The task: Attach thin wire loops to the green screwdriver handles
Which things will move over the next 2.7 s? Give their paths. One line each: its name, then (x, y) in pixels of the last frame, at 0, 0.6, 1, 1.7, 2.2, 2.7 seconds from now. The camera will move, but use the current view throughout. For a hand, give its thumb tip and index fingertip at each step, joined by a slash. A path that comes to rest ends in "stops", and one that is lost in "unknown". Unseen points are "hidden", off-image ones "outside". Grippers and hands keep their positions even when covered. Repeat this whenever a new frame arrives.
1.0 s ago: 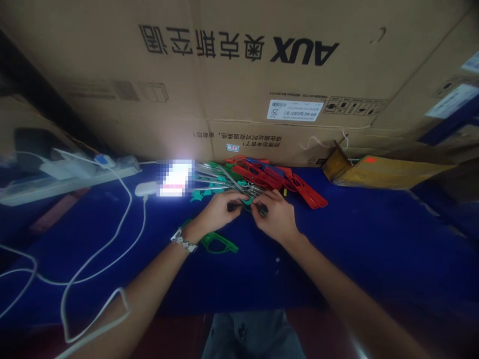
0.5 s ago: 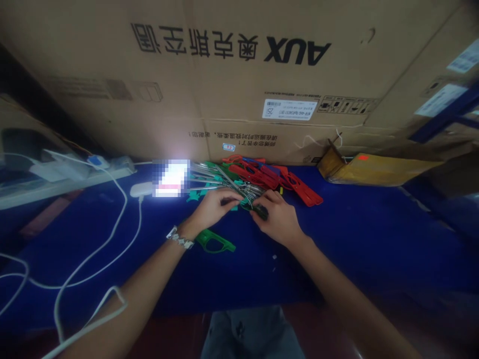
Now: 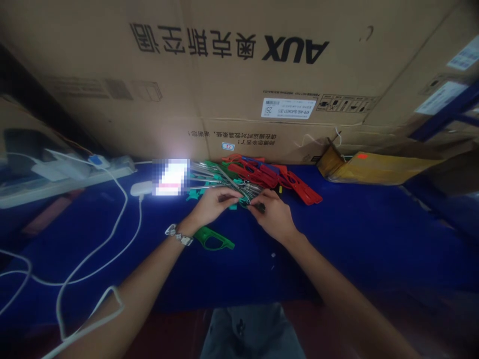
right hand: (250, 207)/(250, 206) (251, 205)/(252, 206) (252, 203)/(251, 202) (253, 197)/(252, 198) (253, 195)/(254, 198) (249, 198)/(251, 200)

